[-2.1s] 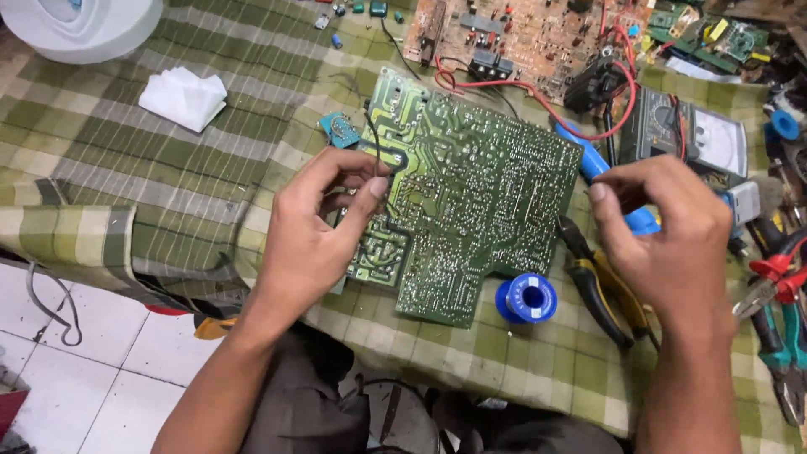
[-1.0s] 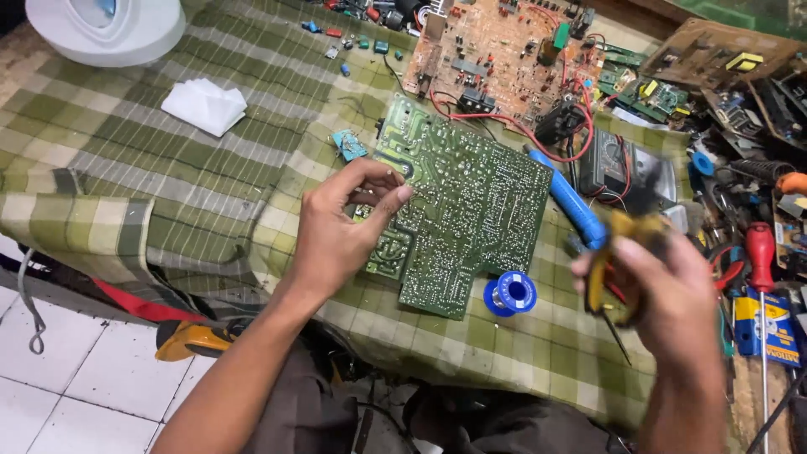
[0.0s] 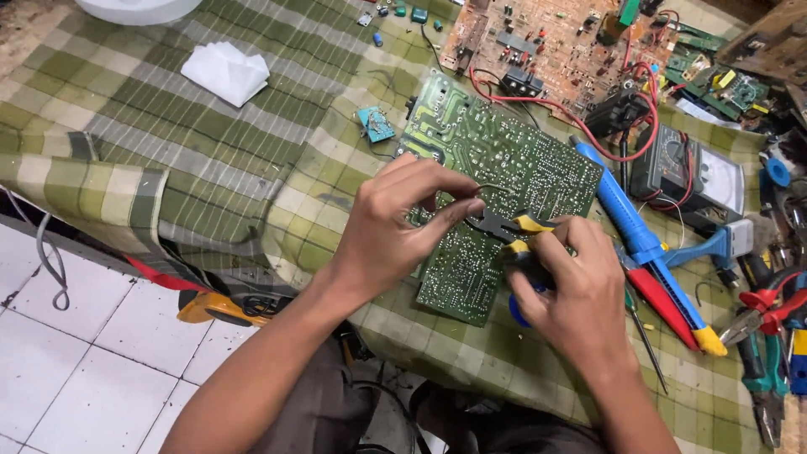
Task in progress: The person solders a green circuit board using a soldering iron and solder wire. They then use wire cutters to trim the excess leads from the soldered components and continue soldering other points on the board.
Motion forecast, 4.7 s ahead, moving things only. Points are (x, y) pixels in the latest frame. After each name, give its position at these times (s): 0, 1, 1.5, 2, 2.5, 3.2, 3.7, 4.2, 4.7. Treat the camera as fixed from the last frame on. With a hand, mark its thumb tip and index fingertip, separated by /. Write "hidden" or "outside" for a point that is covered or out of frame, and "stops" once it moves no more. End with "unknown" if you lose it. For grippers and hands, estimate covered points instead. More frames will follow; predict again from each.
yellow and black wire cutters: (520, 235) (513, 245) (538, 239) (646, 225) (543, 354) (522, 227) (511, 221) (504, 222) (497, 226)
long thin wire: (487, 188) hidden hidden (343, 120) (338, 144) stops
short wire snippet: hidden hidden hidden hidden (455, 208) (456, 180) (456, 189) (454, 193) (453, 195)
left hand: (481, 212)/(476, 193) (490, 222)/(487, 202) (447, 169)/(444, 160) (358, 140)/(346, 115) (456, 225)/(448, 205) (449, 194)/(451, 175) (452, 200)/(452, 183) (452, 202)/(451, 185) (450, 206)/(449, 191)
right hand: (518, 265)/(543, 254) (493, 266)/(531, 253) (535, 241)/(550, 244) (603, 224)/(630, 224) (510, 338)/(526, 313) (519, 249)/(540, 253) (510, 243)/(532, 245) (501, 243)/(521, 242) (491, 245)/(528, 264)

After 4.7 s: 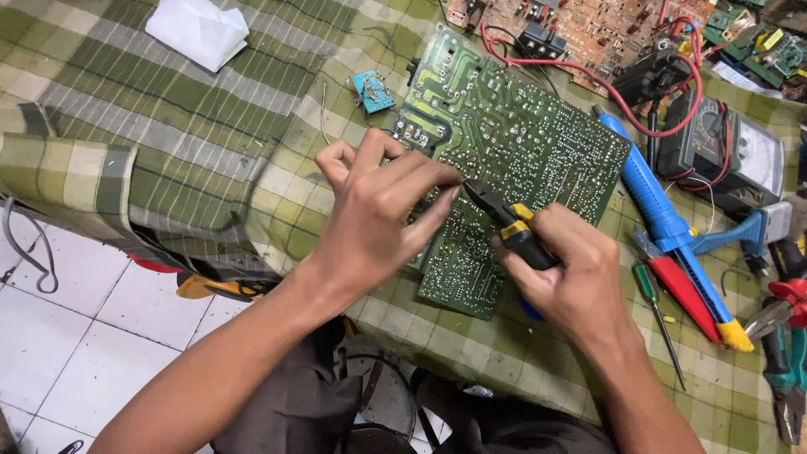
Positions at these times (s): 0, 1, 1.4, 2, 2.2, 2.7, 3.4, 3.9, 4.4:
yellow and black wire cutters: (513, 222) (518, 220) (518, 222) (529, 233) (528, 234) (527, 225) (521, 221) stops
right hand: (503, 240)/(546, 264) (503, 236)/(547, 253) (504, 237)/(545, 254) (510, 257)/(546, 221) (509, 258)/(545, 223) (514, 240)/(560, 260) (500, 240)/(541, 248) (498, 243)/(542, 255) (499, 241)/(546, 259)

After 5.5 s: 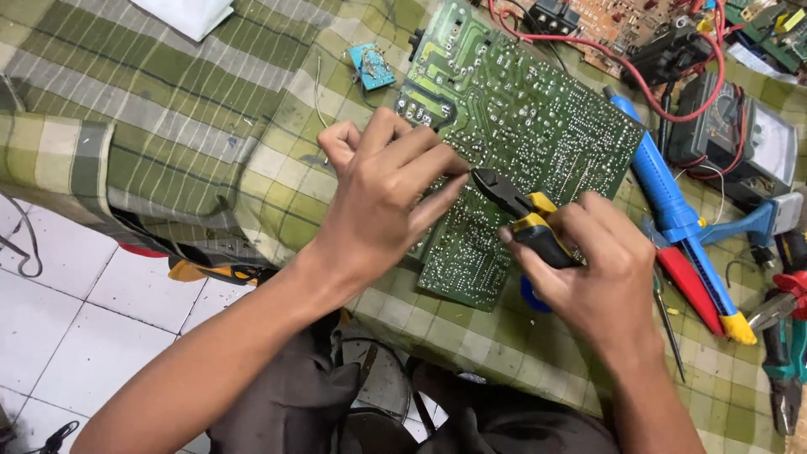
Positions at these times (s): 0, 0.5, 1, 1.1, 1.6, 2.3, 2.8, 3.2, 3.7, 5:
left hand: (464, 181)/(457, 169) (469, 179)/(465, 165) (469, 176)/(464, 158) (469, 180)/(469, 155) (465, 179)/(464, 160) (474, 181)/(470, 161) (466, 179)/(473, 167) (469, 180)/(467, 161) (466, 180)/(464, 161) (466, 177)/(458, 158)
right hand: (506, 233)/(560, 251) (504, 231)/(553, 244) (529, 221)/(570, 242) (522, 223)/(566, 234) (524, 226)/(564, 241) (548, 212)/(567, 242) (509, 254)/(543, 262) (507, 249)/(541, 263) (534, 217)/(562, 242) (511, 246)/(540, 235)

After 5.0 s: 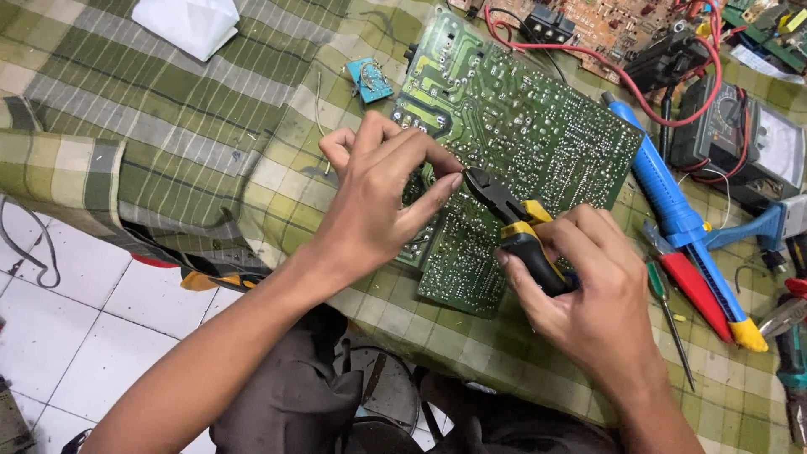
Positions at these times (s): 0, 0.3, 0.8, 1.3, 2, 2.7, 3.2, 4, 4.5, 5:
right hand: (506, 253)/(534, 242) (506, 254)/(533, 249) (503, 258)/(537, 261) (506, 261)/(555, 279) (506, 256)/(561, 275) (503, 258)/(556, 276) (504, 263)/(563, 286) (498, 254)/(560, 279) (501, 253)/(543, 259) (492, 255)/(549, 274)

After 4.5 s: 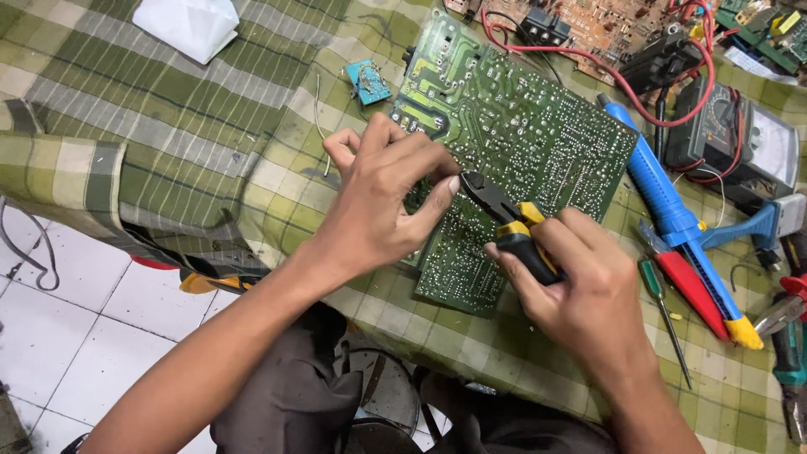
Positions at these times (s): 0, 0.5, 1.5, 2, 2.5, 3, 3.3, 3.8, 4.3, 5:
yellow and black wire cutters: (516, 224) (511, 227) (639, 191) (641, 220) (646, 259) stops
short wire snippet: (459, 177) (457, 177) (460, 180) (471, 190) (480, 195) (477, 197) (466, 201) (462, 209) stops
left hand: (453, 182)/(450, 179) (450, 185)/(447, 178) (456, 186)/(454, 174) (465, 190)/(465, 183) (448, 186)/(464, 194) (445, 190)/(464, 199) (434, 194)/(452, 199) (427, 188)/(442, 206) (440, 195)/(441, 206) (447, 198)/(440, 207)
right hand: (497, 250)/(538, 255) (488, 252)/(544, 270) (601, 208)/(630, 226) (612, 241)/(652, 254) (488, 215)/(498, 195) (477, 207)/(478, 217) (470, 221)/(473, 211) (471, 225)/(469, 215) (483, 216)/(471, 213) (475, 216)/(470, 219)

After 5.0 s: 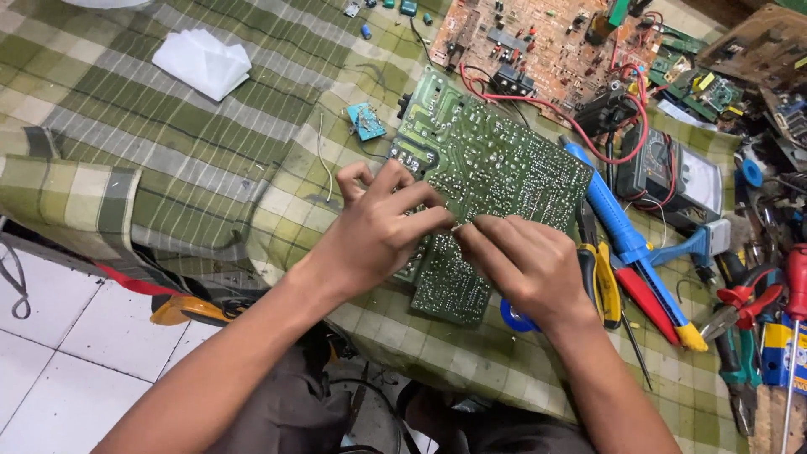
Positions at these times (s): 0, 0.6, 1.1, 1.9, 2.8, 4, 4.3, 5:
blue solder wire spool: (517, 315) (517, 315) (517, 315) (517, 315) (538, 311) (498, 238) (499, 231) (427, 161)
left hand: (444, 216)/(439, 224) (429, 189)/(427, 187) (404, 191)/(411, 195) (404, 188)/(410, 173) (366, 124)/(364, 94) (514, 270)/(526, 213) (520, 269)/(523, 214) (462, 208)/(450, 162)
right hand: (469, 230)/(465, 233) (504, 217)/(510, 211) (510, 211)/(514, 213) (527, 209)/(529, 211) (541, 315)/(549, 279) (556, 316)/(553, 199) (533, 276)/(546, 216) (591, 220)/(603, 235)

